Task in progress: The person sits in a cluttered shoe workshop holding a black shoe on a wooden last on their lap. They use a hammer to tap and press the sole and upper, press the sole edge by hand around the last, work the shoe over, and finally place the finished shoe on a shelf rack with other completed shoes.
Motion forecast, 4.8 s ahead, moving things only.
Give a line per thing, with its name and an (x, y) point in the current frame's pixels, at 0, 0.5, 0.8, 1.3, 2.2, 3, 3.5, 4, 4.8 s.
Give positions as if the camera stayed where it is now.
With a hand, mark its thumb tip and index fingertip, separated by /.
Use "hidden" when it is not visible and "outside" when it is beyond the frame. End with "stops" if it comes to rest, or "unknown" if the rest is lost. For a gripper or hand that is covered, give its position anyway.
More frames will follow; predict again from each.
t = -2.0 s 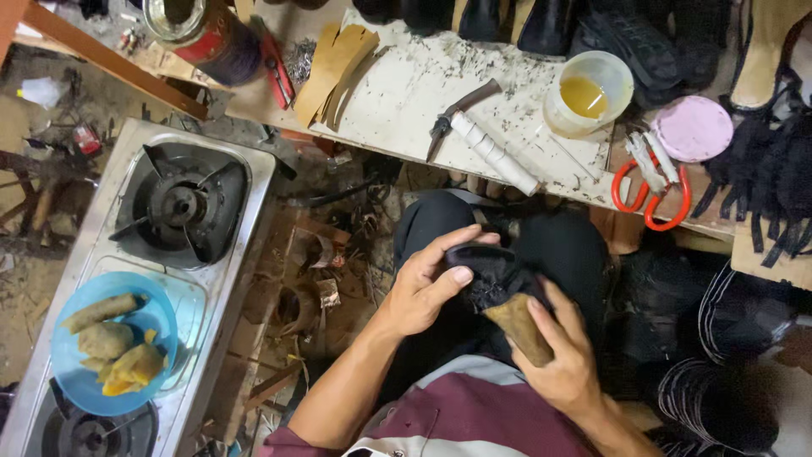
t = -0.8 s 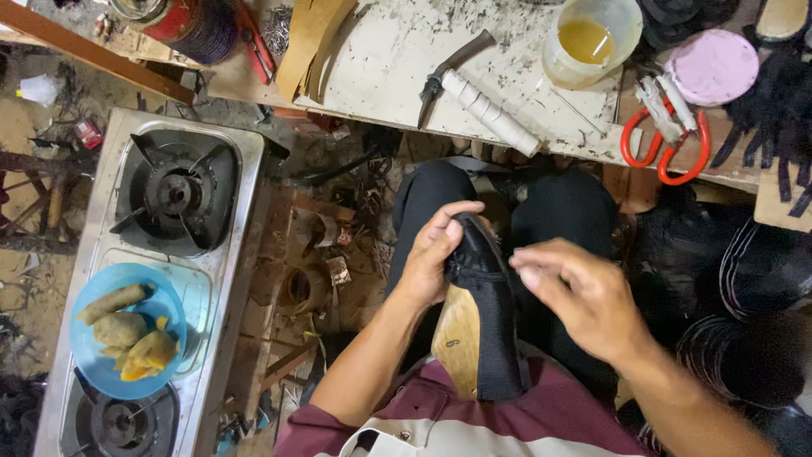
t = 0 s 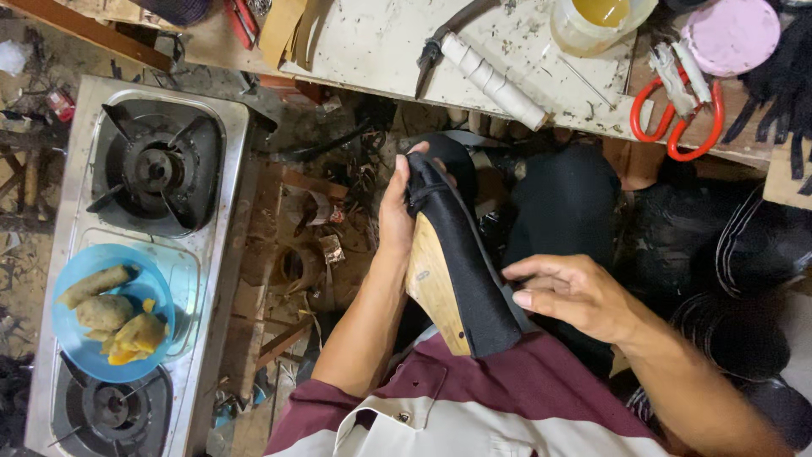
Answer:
black shoe on wooden last: (457, 264) (460, 264) (463, 267) (457, 259) (470, 259) (551, 205) (548, 201) (486, 190) (490, 225)
left hand: (395, 160)/(426, 146) (407, 164)/(435, 152) (416, 166)/(445, 154) (413, 166)/(443, 152) (424, 168)/(443, 162) (511, 283)/(511, 230) (520, 276)/(509, 224) (495, 281)/(461, 196) (474, 263)/(477, 215)
right hand: (526, 301)/(509, 279) (522, 307)/(511, 288) (522, 310)/(510, 291) (505, 310)/(500, 283) (509, 293)/(514, 256) (595, 263)/(544, 213) (583, 260)/(549, 202) (515, 288)/(534, 226) (539, 280)/(531, 255)

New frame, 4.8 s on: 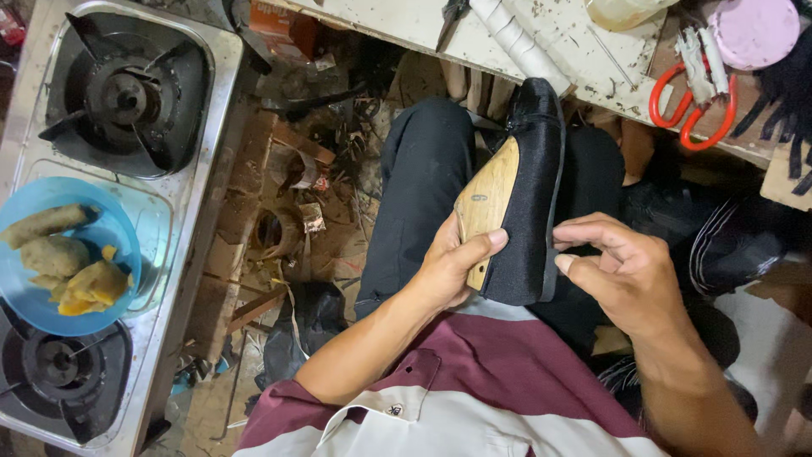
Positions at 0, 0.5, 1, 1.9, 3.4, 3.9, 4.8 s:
hammer with white wrapped handle: (505, 30) (505, 30) (545, 137) (597, 272) (567, 283) (602, 301) (603, 273)
left hand: (501, 239)/(503, 189) (498, 240)/(490, 199) (505, 239)/(492, 204) (514, 237)/(501, 206) (517, 237)/(506, 212) stops
right hand: (564, 263)/(558, 237) (554, 190)/(558, 171) unknown

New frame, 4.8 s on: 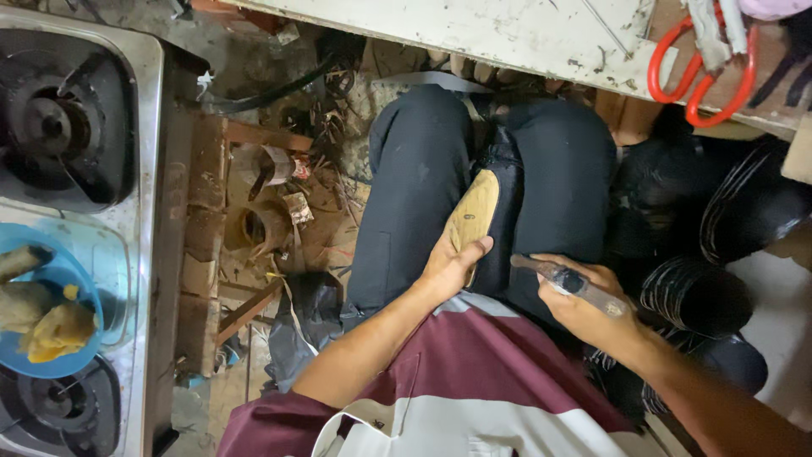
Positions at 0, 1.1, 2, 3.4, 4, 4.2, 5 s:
black shoe on wooden last: (486, 209) (486, 208) (376, 187) (492, 214) (500, 271) (482, 233) outside
hammer with white wrapped handle: (574, 284) (568, 297) outside outside stops
left hand: (486, 241)/(477, 209) (484, 232)/(476, 199) (368, 240)/(398, 184) (445, 228)/(419, 119) (463, 248)/(467, 198) (433, 182)/(434, 122) (537, 199)/(538, 107)
right hand: (544, 278)/(531, 265) (535, 300)/(530, 270) (458, 41)/(458, 1) (499, 287)/(545, 204) (489, 299)/(544, 263) (488, 314)/(529, 253) outside

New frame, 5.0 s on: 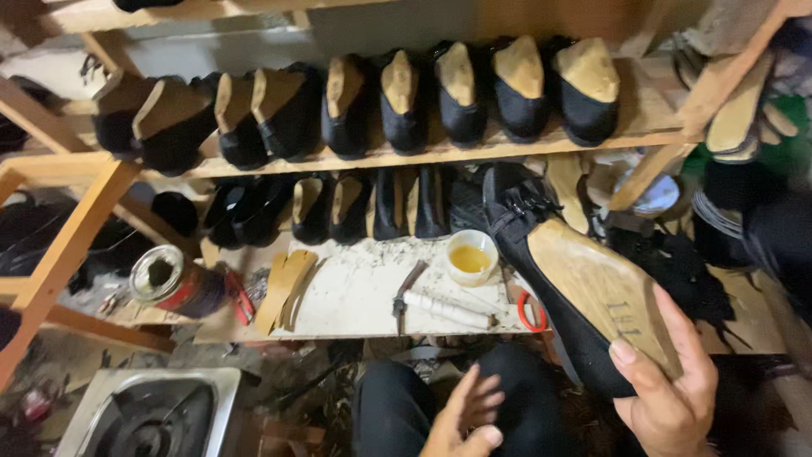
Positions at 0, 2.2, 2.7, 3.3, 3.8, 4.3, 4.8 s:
black lasted shoe with tan strip underneath: hidden hidden hidden (150, 132) (472, 421) outside (460, 451)

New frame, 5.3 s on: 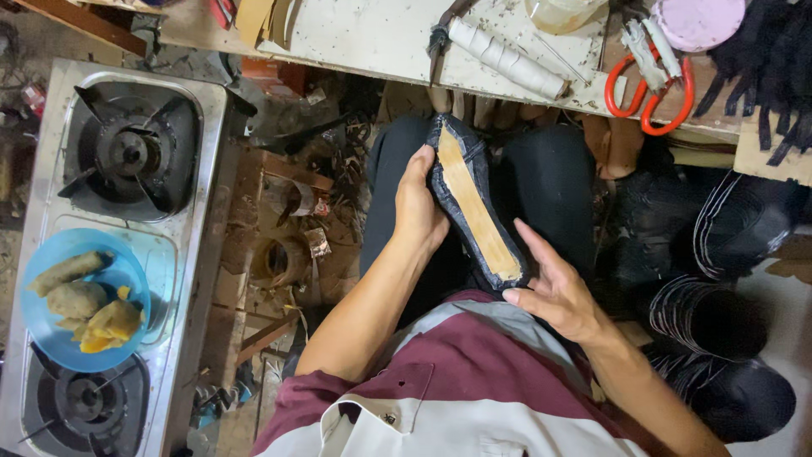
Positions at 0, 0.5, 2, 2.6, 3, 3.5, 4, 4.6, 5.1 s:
black lasted shoe with tan strip underneath: (476, 206) (478, 202) (454, 232) (451, 222) (460, 230) (458, 227) (459, 227) (490, 224) (516, 229)
black rubber sole: hidden hidden hidden hidden hidden outside outside (590, 239) (632, 226)
left hand: (427, 151)/(445, 142) (428, 155)/(438, 141) (409, 166)/(438, 164) (408, 160)/(435, 154) (420, 166)/(448, 162) (417, 167)/(443, 159) (418, 163)/(447, 158) (453, 153)/(475, 144) (464, 164)/(498, 136)
right hand: (512, 294)/(519, 225) (512, 286)/(517, 226) outside outside outside outside outside (620, 287)/(622, 274) (608, 243)/(600, 231)

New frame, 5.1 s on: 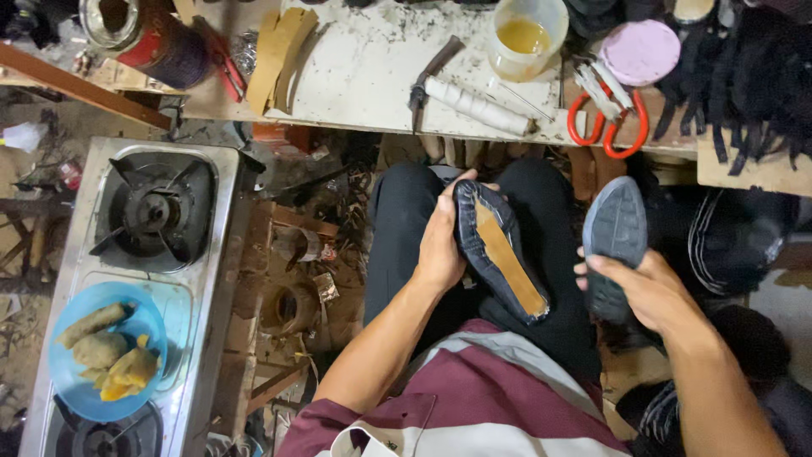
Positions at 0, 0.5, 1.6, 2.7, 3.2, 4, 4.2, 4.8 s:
black lasted shoe with tan strip underneath: (499, 251) (490, 256) (502, 276) (490, 281) (475, 286) (461, 287) (462, 289) (466, 292)
black rubber sole: (614, 244) (594, 295) (511, 282) (489, 316) (450, 312) (442, 318) (440, 315) (448, 321)
left hand: (444, 197)/(474, 172) (434, 203)/(467, 185) (461, 229)/(496, 203) (457, 289)/(454, 242) (409, 291)/(420, 264) (409, 296)/(407, 286) (403, 299)/(406, 279) (416, 310)/(407, 294)
right hand: (593, 261)/(586, 252) (599, 283)/(610, 256) (531, 286)/(530, 277) (503, 324)/(509, 311) (463, 331)/(473, 313) (450, 321)/(462, 317) (462, 325)/(472, 323) (471, 327)/(480, 325)

